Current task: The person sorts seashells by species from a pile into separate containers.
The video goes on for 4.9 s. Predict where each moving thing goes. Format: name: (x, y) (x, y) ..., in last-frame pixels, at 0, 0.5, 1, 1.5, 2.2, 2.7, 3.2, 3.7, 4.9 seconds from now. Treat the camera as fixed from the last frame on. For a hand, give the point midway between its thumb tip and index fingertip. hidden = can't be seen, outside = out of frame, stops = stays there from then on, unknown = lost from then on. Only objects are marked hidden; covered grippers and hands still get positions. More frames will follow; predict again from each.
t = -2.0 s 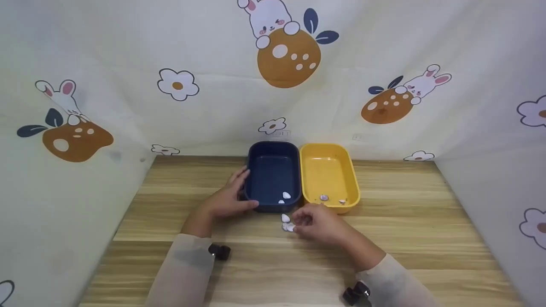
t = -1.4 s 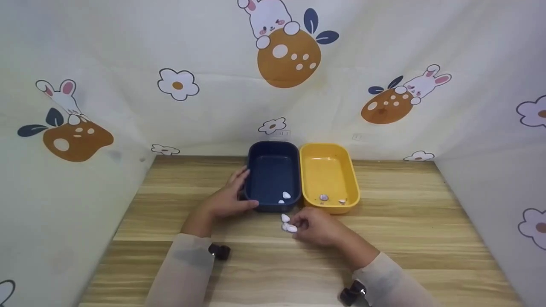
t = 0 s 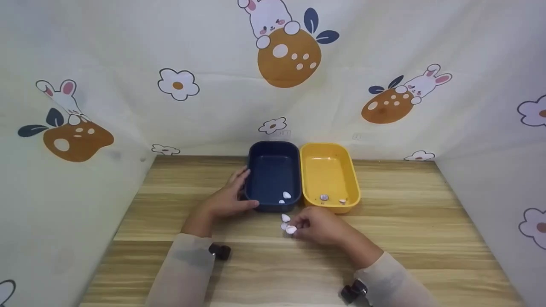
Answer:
white oval seashell: (291, 229) (291, 204) (285, 189) (288, 199) stops
right hand: (290, 236) (290, 211) (283, 195) (281, 191) (277, 202) (281, 217) (279, 229) stops

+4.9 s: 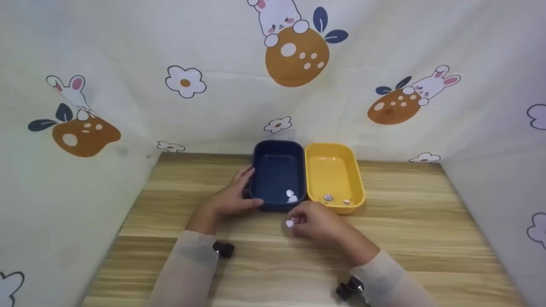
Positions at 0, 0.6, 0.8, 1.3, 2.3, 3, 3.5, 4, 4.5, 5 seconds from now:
round pale seashell: (290, 223) (323, 191) (333, 185) (343, 181) hidden hidden hidden hidden hidden hidden
white teardrop-shaped seashell: (290, 216) (290, 216) (290, 216) (290, 216) (290, 216) (290, 216) (290, 216) (291, 220) (288, 225) (287, 228)
right hand: (286, 229) (318, 197) (329, 191) (339, 185) (313, 199) (288, 222) (287, 225) (286, 227) (286, 228) (284, 233)

